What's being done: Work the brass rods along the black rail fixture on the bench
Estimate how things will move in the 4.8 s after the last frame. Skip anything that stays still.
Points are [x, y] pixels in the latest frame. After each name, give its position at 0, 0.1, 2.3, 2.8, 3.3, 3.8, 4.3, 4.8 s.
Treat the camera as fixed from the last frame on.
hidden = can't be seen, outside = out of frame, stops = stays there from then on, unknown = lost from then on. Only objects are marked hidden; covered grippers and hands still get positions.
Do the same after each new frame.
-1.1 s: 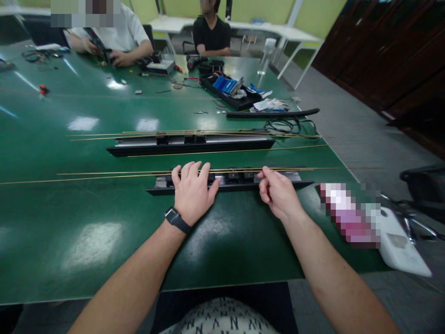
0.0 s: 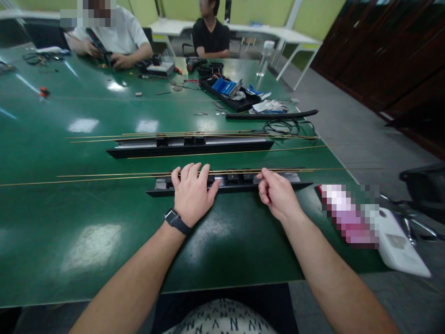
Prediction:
long thin brass rod: [159, 176] [158, 176] [218, 173] [215, 173] [172, 176] [161, 177] stops

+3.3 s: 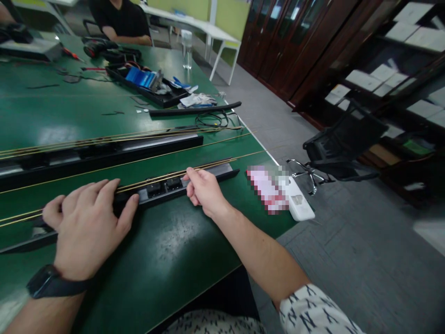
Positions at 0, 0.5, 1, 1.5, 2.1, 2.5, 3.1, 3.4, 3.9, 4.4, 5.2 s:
long thin brass rod: [35, 216] [20, 222] [26, 220] [28, 217] [34, 218] stops

